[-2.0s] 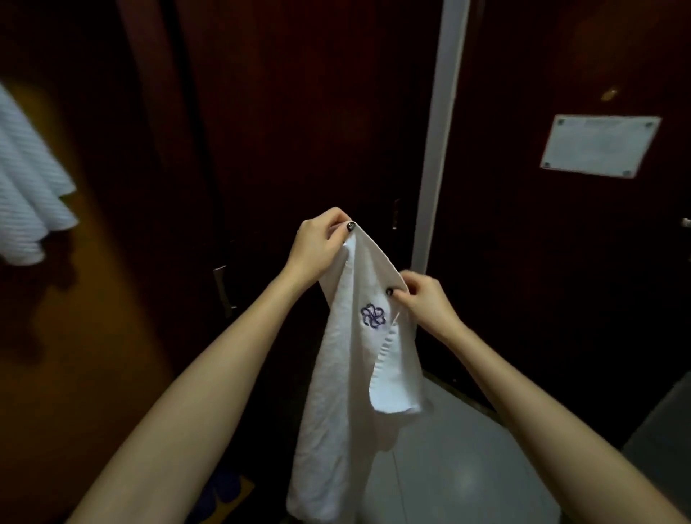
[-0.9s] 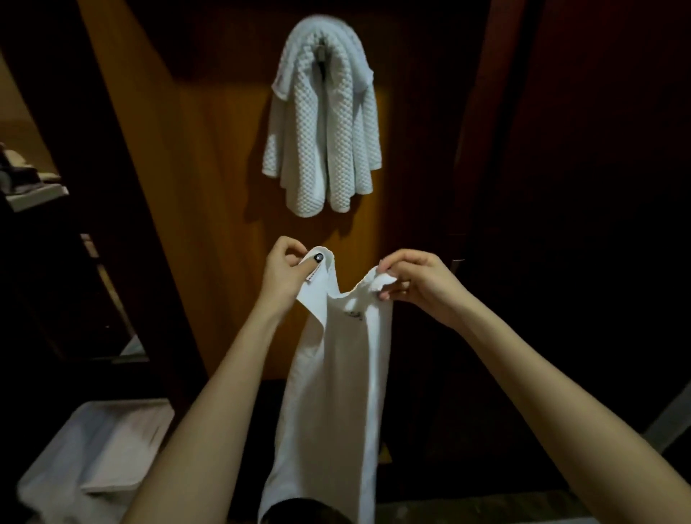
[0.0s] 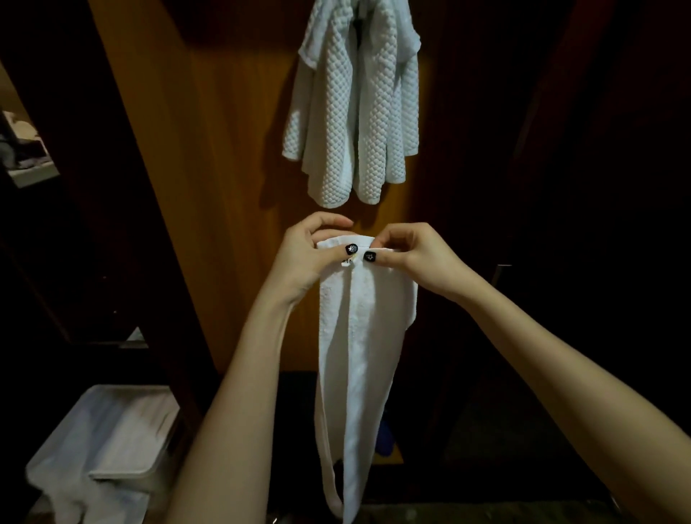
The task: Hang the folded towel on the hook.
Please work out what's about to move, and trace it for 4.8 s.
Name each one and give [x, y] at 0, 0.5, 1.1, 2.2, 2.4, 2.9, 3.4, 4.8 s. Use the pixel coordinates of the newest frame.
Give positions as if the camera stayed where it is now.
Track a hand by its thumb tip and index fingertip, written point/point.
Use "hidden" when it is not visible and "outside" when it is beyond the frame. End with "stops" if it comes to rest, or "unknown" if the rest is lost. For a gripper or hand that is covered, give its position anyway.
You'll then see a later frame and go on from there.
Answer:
long white hand towel with blue logo: [360, 362] [353, 369] [361, 371] [340, 362] [360, 361] [371, 369] [359, 384] [355, 360]
left hand: [355, 249]/[350, 225] [338, 249]/[342, 228] [346, 253]/[346, 240] [271, 212]/[271, 212] [288, 223]/[280, 212] [315, 246]/[326, 232] [350, 265]/[353, 255] [343, 221]/[343, 207]
right hand: [366, 255]/[369, 258] [365, 242]/[371, 250] [363, 240]/[368, 250] [407, 235]/[435, 255] [426, 226]/[448, 234] [449, 245]/[428, 228] [418, 317]/[405, 298] [390, 250]/[411, 248]

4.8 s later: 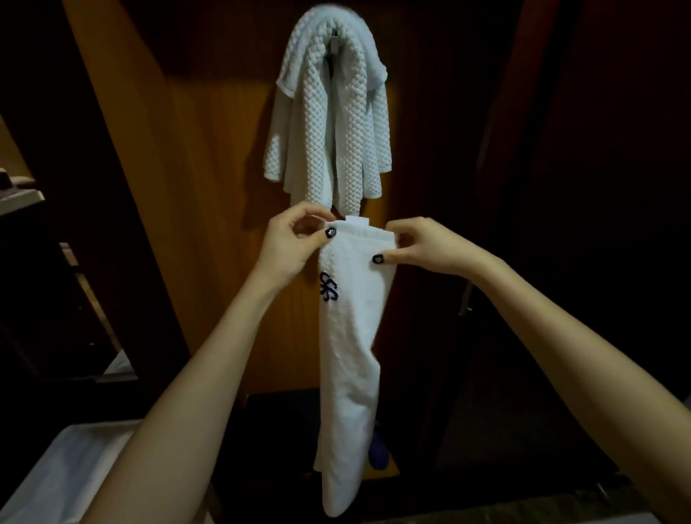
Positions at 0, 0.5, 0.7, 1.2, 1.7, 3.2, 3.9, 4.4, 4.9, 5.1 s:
long white hand towel with blue logo: [350, 362] [356, 335] [362, 327] [375, 320] [362, 303] [400, 307] [380, 332] [405, 317] [415, 305] [420, 302]
left hand: [330, 234]/[330, 220] [309, 205]/[327, 200] [325, 201]/[327, 182] [371, 201]/[373, 171] [360, 156]/[357, 125] [376, 258]/[382, 246] [369, 246]/[362, 226] [378, 297]/[360, 246] [400, 312]/[384, 305] [407, 320]/[398, 323]
right hand: [374, 258]/[393, 255] [365, 199]/[369, 176] [369, 181]/[382, 182] [408, 154]/[412, 140] [380, 257]/[371, 234] [429, 209]/[424, 182] [409, 260]/[407, 231] [424, 221]/[422, 191] [437, 201]/[439, 173] [436, 199]/[436, 173]

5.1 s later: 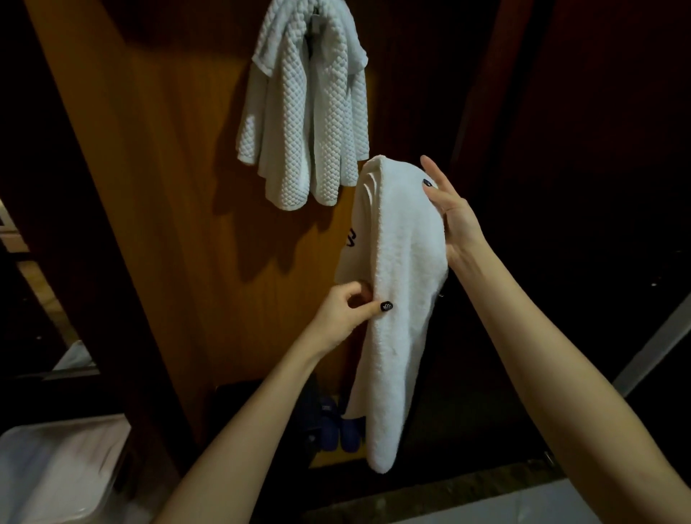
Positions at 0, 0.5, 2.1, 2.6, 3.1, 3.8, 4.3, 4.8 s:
long white hand towel with blue logo: [402, 286] [392, 275] [309, 10] outside outside outside outside outside
left hand: [388, 304]/[381, 307] [367, 293]/[359, 290] [215, 9]/outside unknown
right hand: [418, 187]/[418, 160] [442, 178]/[447, 153] outside outside [368, 41]/[372, 66] [364, 125]/[372, 121] [362, 71]/[364, 39] [350, 9]/outside

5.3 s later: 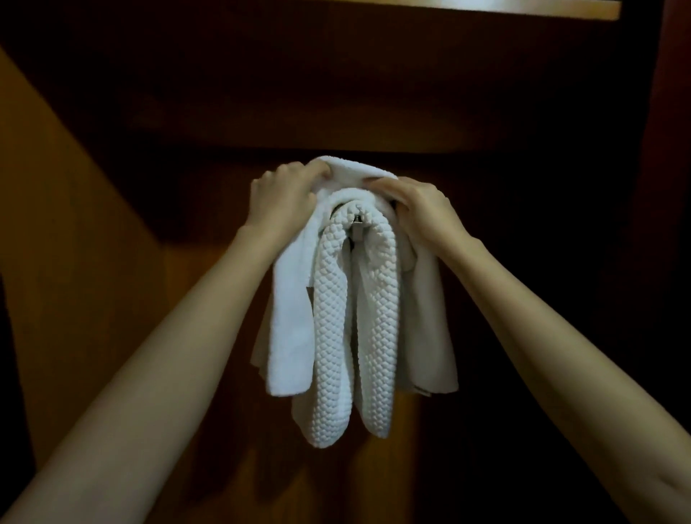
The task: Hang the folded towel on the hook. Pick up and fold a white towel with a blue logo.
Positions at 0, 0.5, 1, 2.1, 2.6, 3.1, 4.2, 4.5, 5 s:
long white hand towel with blue logo: [352, 171] [368, 217] [377, 216] hidden hidden hidden hidden hidden hidden
left hand: [308, 183]/[325, 163] [302, 297]/[307, 255] [304, 368]/[302, 356] outside unknown
right hand: [387, 195]/[367, 184] [409, 285]/[402, 234] [409, 362]/[409, 332] outside outside outside outside outside outside

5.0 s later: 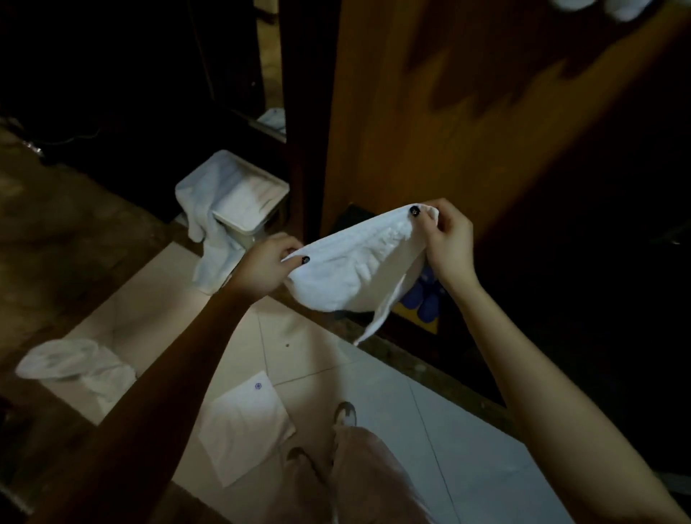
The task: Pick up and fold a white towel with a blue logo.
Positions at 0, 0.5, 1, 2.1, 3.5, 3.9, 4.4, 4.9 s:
small white washcloth with blue logo: [362, 263] [491, 237] [577, 159] [617, 108] outside outside outside outside
left hand: [305, 256]/[303, 260] [409, 175]/[411, 176] [541, 126]/[551, 104] [612, 56]/[623, 28] outside outside outside outside
right hand: [417, 209]/[415, 222] [584, 193]/[574, 205] [564, 171]/[566, 151] [629, 32]/[632, 51] outside outside outside outside

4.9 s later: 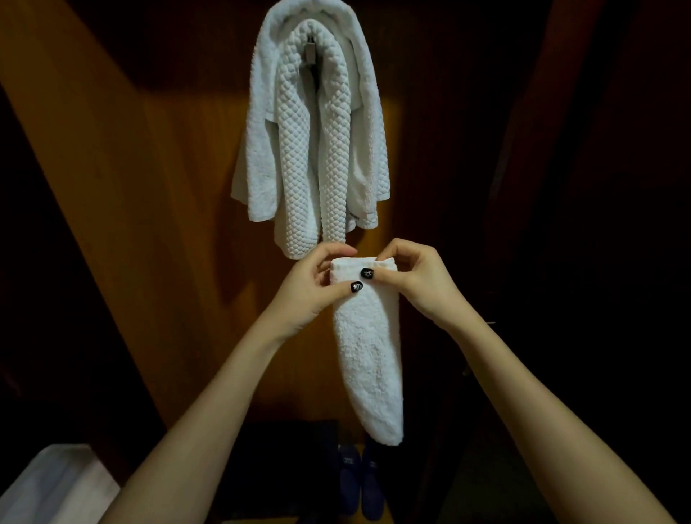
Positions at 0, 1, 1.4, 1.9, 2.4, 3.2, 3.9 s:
small white washcloth with blue logo: [369, 346] [381, 314] [377, 281] [374, 276] [400, 299] [384, 264] [384, 227]
left hand: [360, 289]/[357, 254] [379, 274]/[383, 242] [368, 240]/[361, 211] [366, 233]/[351, 205] [387, 259]/[382, 234] [346, 242]/[324, 212] [303, 211]/[275, 184]
right hand: [363, 272]/[376, 274] [393, 211]/[388, 240] [391, 275]/[388, 274] [395, 286]/[395, 282] [402, 277]/[406, 279] [434, 280]/[436, 300] [474, 226]/[478, 206]

